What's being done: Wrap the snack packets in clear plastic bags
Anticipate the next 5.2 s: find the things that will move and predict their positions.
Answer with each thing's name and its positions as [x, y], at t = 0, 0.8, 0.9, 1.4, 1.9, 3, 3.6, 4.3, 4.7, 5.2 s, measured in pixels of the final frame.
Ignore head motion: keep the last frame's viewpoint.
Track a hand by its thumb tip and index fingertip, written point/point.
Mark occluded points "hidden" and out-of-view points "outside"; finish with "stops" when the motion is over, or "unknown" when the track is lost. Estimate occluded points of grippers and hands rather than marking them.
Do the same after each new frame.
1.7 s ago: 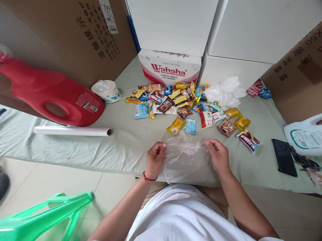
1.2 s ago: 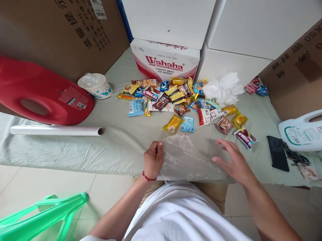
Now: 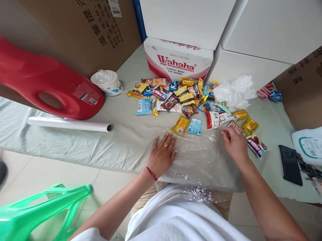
clear plastic sheet: [199, 164] [190, 160] [189, 162] [189, 158] [186, 159] [191, 155] [185, 159] [180, 162] [178, 157] [188, 153]
golden yellow snack packet: [181, 125] [185, 144] [184, 148] [186, 150] [186, 150] hidden [186, 145] [187, 145] [188, 145] [190, 145]
small light blue snack packet: [195, 127] [195, 127] [195, 127] [198, 124] [189, 141] [192, 150] [184, 151] [182, 152] [182, 152] [185, 152]
left hand: [175, 150]/[176, 138] [174, 141]/[177, 131] [172, 141]/[175, 131] [170, 142]/[173, 132] [168, 141]/[170, 133] [190, 159]/[195, 153] [173, 159]/[181, 159] [154, 180]/[163, 178] [166, 169]/[172, 169] [179, 140]/[179, 140]
right hand: [220, 133]/[217, 130] [183, 151]/[182, 136] [182, 154]/[182, 140] [199, 118]/[202, 118] [199, 149]/[196, 148] [189, 129]/[189, 125] [191, 161]/[180, 158] [190, 163]/[180, 160] [195, 162]/[180, 161] [195, 159]/[184, 157]

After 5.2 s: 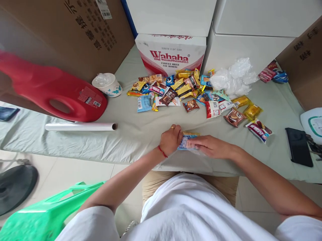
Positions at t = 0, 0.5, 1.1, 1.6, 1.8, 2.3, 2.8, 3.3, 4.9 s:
clear plastic sheet: [189, 143] [195, 138] [190, 137] [192, 137] [197, 137] [198, 137] [196, 138] [200, 130] [277, 79]
golden yellow snack packet: [190, 135] [188, 132] [183, 131] [183, 131] [185, 130] [189, 130] [194, 131] [201, 128] [277, 79]
small light blue snack packet: [186, 143] [189, 140] [186, 140] [189, 140] [191, 138] [191, 139] [193, 139] [191, 131] hidden
left hand: [180, 131]/[180, 132] [178, 132]/[179, 134] [176, 137]/[173, 135] [185, 136]/[190, 137] [186, 136]/[188, 134] [188, 136]/[182, 128] [188, 139]/[186, 133] [205, 152]/[209, 141] [161, 144]/[163, 145]
right hand: [196, 148]/[185, 147] [205, 133]/[205, 135] [188, 140]/[182, 136] [195, 140]/[188, 128] [211, 128]/[208, 121] [213, 141]/[207, 141] [205, 136]/[205, 135] [209, 135]/[200, 135] [255, 81]/[253, 87]

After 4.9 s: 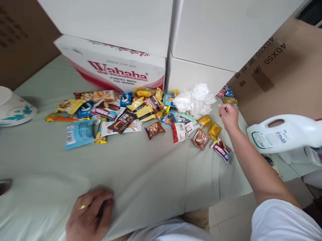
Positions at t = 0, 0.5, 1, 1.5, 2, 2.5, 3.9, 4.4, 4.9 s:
clear plastic sheet: hidden [185, 104] [159, 174] [163, 172] [160, 174] [156, 180] [129, 194] [137, 192] [131, 194]
left hand: [108, 201]/[113, 199] [102, 205]/[109, 204] [143, 175]/[152, 171] [143, 188]/[145, 185] [161, 193]/[155, 181] [120, 185]/[123, 184] [81, 207]/[80, 205] [119, 179]/[122, 174] [94, 174]/[106, 183]
right hand: [214, 107]/[214, 111] [187, 103]/[186, 105] [165, 172]/[167, 173] [179, 162]/[175, 160] [166, 166]/[164, 168] [179, 169]/[179, 168] [144, 174]/[148, 170] [148, 191]/[151, 185] [154, 195]/[159, 184]

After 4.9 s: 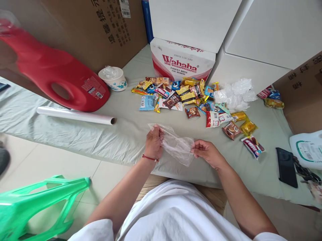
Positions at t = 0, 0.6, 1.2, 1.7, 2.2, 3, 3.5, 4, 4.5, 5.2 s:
clear plastic sheet: [176, 144] [174, 144] [177, 147] [182, 142] [185, 142] [188, 137] [175, 139] [179, 135] [181, 138] [184, 144]
left hand: [159, 123]/[162, 132] [159, 128]/[180, 126] [171, 130]/[178, 133] [171, 131]/[167, 135] [157, 137]/[154, 131] [188, 127]/[181, 135] [172, 126]/[172, 132] [163, 123]/[171, 123] [167, 124]/[171, 119] [169, 127]/[176, 124]
right hand: [191, 150]/[193, 147] [209, 133]/[202, 127] [184, 141]/[183, 138] [195, 131]/[196, 135] [208, 130]/[207, 134] [203, 133]/[200, 133] [200, 139]/[197, 138] [199, 153]/[195, 157] [192, 141]/[189, 138] [217, 126]/[195, 132]

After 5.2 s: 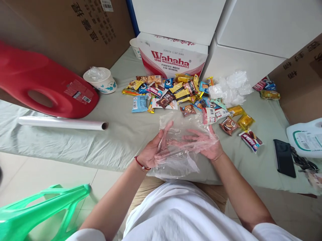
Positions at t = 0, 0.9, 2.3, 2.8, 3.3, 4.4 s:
clear plastic sheet: [181, 144] [192, 148] [187, 143] [199, 88] [183, 141] [194, 147]
left hand: [163, 128]/[172, 124] [173, 140]/[176, 132] [180, 130]/[179, 119] [152, 91]/[150, 94] [159, 145]/[164, 144] [173, 139]/[178, 130]
right hand: [214, 123]/[192, 130] [212, 145]/[211, 144] [207, 116]/[208, 117] [253, 91]/[257, 91] [211, 150]/[208, 150] [186, 103]/[181, 95]

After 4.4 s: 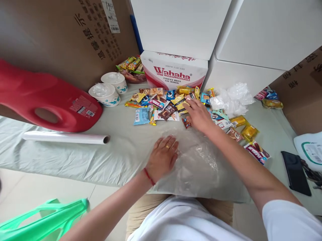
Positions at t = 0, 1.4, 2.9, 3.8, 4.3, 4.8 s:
clear plastic sheet: [197, 163] [189, 164] [182, 163] [183, 157] [179, 156] [178, 153]
yellow snack packet with dark stripe: [183, 106] [197, 148] [199, 149] [187, 155] [190, 152] [189, 152]
left hand: [175, 155]/[180, 145] [173, 151]/[168, 142] [162, 163]/[158, 171] [168, 163]/[166, 166] [165, 167]/[163, 145] [169, 153]/[159, 138]
right hand: [188, 116]/[182, 108] [179, 166]/[176, 151] [183, 158]/[177, 145] [187, 157]/[183, 147] [191, 156]/[183, 145] [191, 157]/[185, 146]

